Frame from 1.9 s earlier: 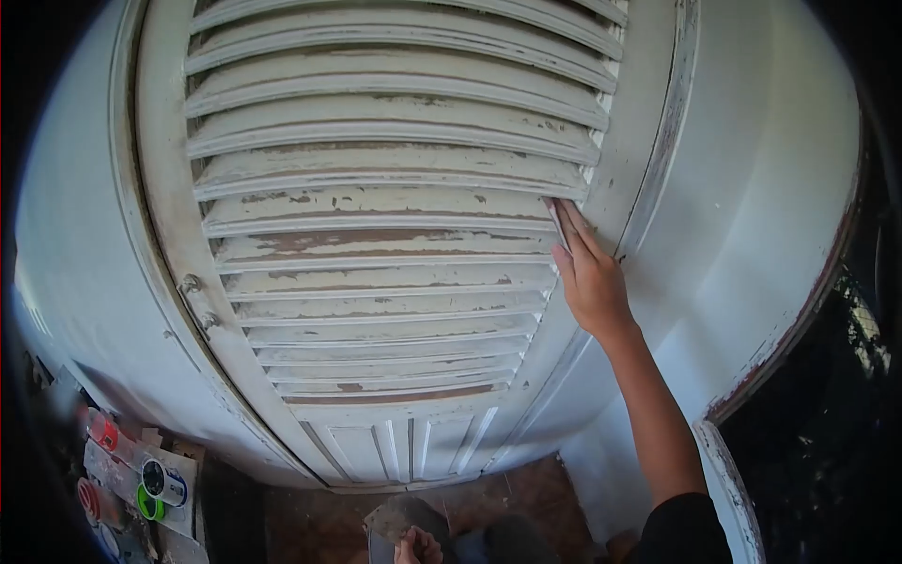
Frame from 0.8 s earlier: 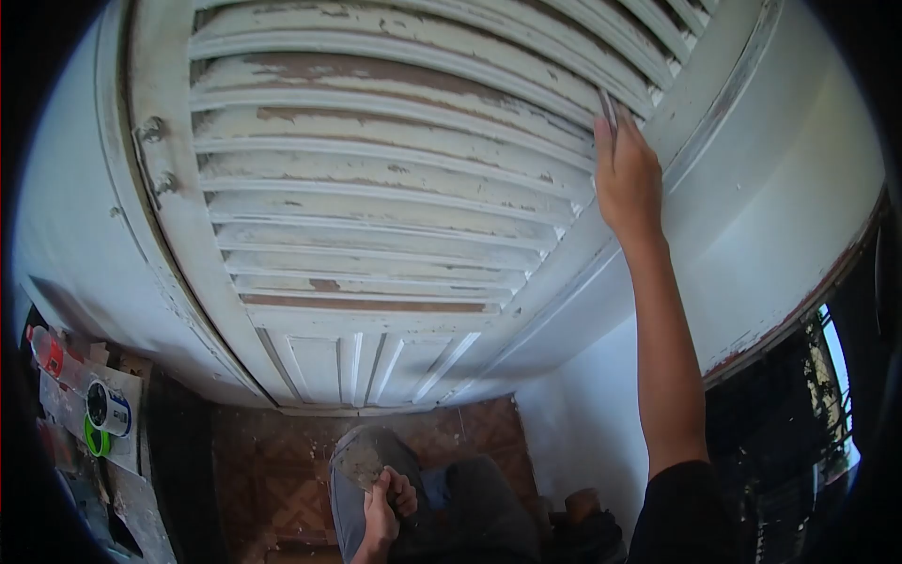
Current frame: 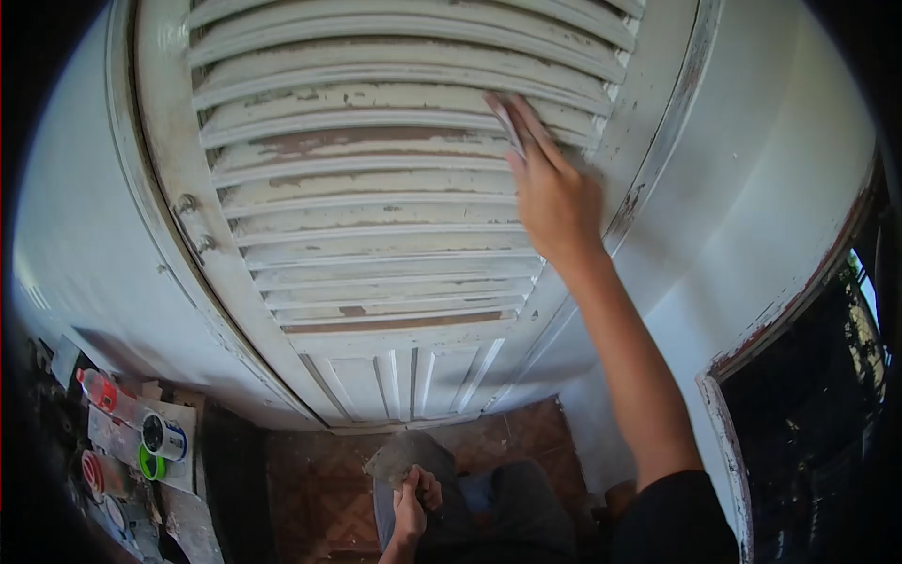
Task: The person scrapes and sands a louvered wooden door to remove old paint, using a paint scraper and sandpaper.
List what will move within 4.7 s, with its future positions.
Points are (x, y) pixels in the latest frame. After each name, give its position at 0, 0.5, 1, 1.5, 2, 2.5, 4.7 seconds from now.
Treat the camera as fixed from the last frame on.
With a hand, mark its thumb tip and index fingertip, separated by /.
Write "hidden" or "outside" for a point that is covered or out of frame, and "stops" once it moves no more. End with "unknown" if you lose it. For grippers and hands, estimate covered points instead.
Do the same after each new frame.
metal paint scraper with black handle: (400, 472) (213, 414) (107, 192) (162, 167) (138, 264) (181, 243) hidden
folded reddish sandpaper: (506, 123) (580, 136) (507, 113) (479, 112) (536, 120) (538, 119) hidden
left hand: (411, 468)/(422, 486) (214, 395)/(239, 416) (103, 177)/(147, 132) (165, 145)/(187, 92) (126, 242)/(152, 206) (179, 216)/(214, 222) unknown
right hand: (512, 154)/(509, 103) (575, 160)/(582, 116) (526, 141)/(526, 104) (485, 144)/(491, 108) (530, 136)/(541, 109) (532, 134)/(541, 101) unknown

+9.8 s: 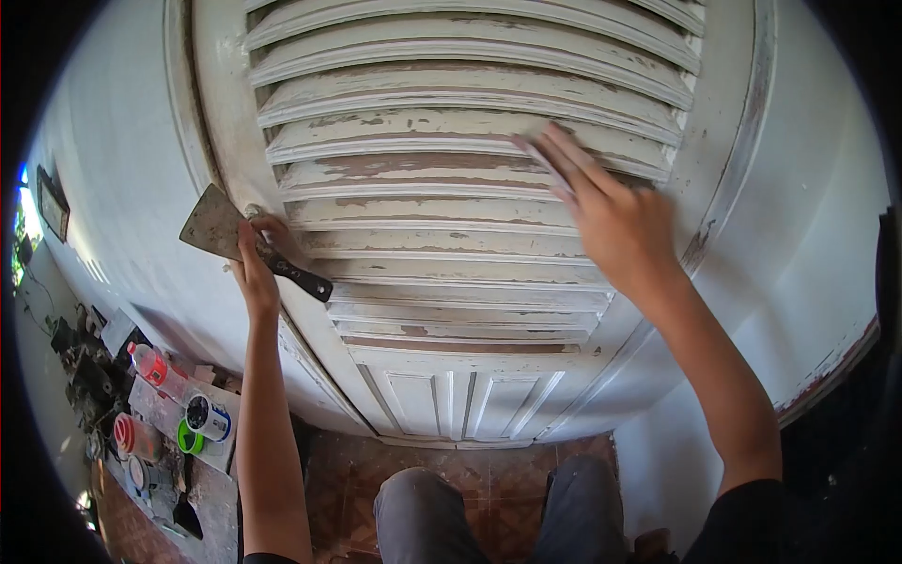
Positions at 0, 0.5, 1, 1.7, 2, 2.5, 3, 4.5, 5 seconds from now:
folded reddish sandpaper: (544, 159) (572, 157) (639, 157) (648, 162) (639, 159) (617, 149) (617, 158) (655, 164) (655, 164)
right hand: (543, 186)/(541, 143) (571, 181)/(561, 140) (641, 175)/(642, 141) (647, 190)/(654, 154) (640, 183)/(646, 152) (616, 180)/(625, 154) (621, 187)/(630, 154) (654, 183)/(656, 143) (659, 187)/(648, 155)

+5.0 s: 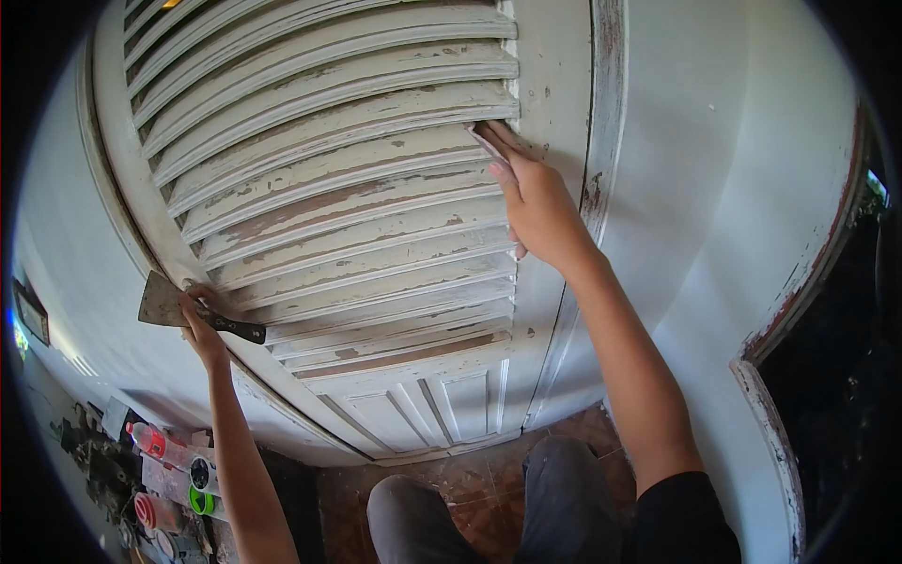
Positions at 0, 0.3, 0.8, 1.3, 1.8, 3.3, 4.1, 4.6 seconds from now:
folded reddish sandpaper: (489, 142) (500, 150) (495, 144) (503, 147) (494, 144) hidden (530, 244) (261, 203)
right hand: (494, 163)/(485, 136) (496, 163)/(483, 141) (499, 155)/(488, 135) (507, 159)/(489, 142) (505, 161)/(490, 137) (499, 453)/(493, 448) (533, 270)/(520, 225) (276, 233)/(245, 201)

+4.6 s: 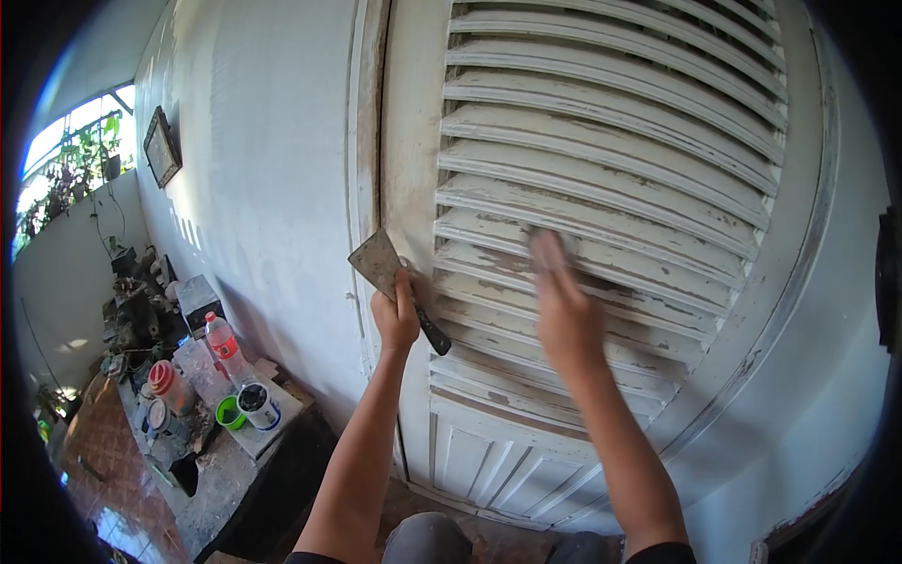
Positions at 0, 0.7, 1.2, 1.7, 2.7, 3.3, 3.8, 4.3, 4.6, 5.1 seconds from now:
folded reddish sandpaper: (547, 252) (465, 223) (453, 223) (458, 215) (461, 225) (459, 224) (461, 218) (466, 217) (468, 218) (483, 230)
right hand: (544, 284)/(536, 242) (473, 243)/(473, 217) (466, 241)/(462, 207) (464, 240)/(469, 218) (459, 241)/(470, 222) (458, 240)/(465, 222) (457, 237)/(466, 208) (470, 239)/(472, 219) (471, 239)/(475, 218) (482, 242)/(487, 216)

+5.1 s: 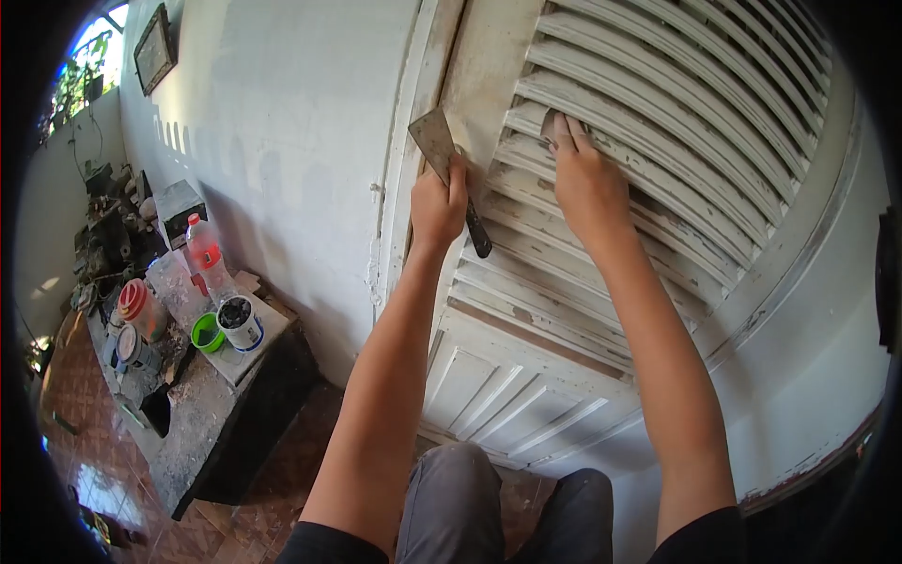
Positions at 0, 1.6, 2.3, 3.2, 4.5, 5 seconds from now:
metal paint scraper with black handle: (450, 173) (447, 182) (445, 188) (629, 269) (735, 370) (762, 293)
folded reddish sandpaper: (557, 130) hidden (688, 263) (672, 244) (643, 328) (724, 273)
left hand: (456, 153)/(463, 178) (454, 160)/(457, 181) (456, 167)/(464, 199) (650, 267)/(646, 280) (638, 326)/(645, 311) (718, 263)/(736, 254)
right hand: (556, 141)/(560, 118) (514, 462)/(516, 458) (700, 234)/(699, 231) (686, 224)/(679, 218) (735, 408)/(745, 375) (771, 328)/(766, 302)

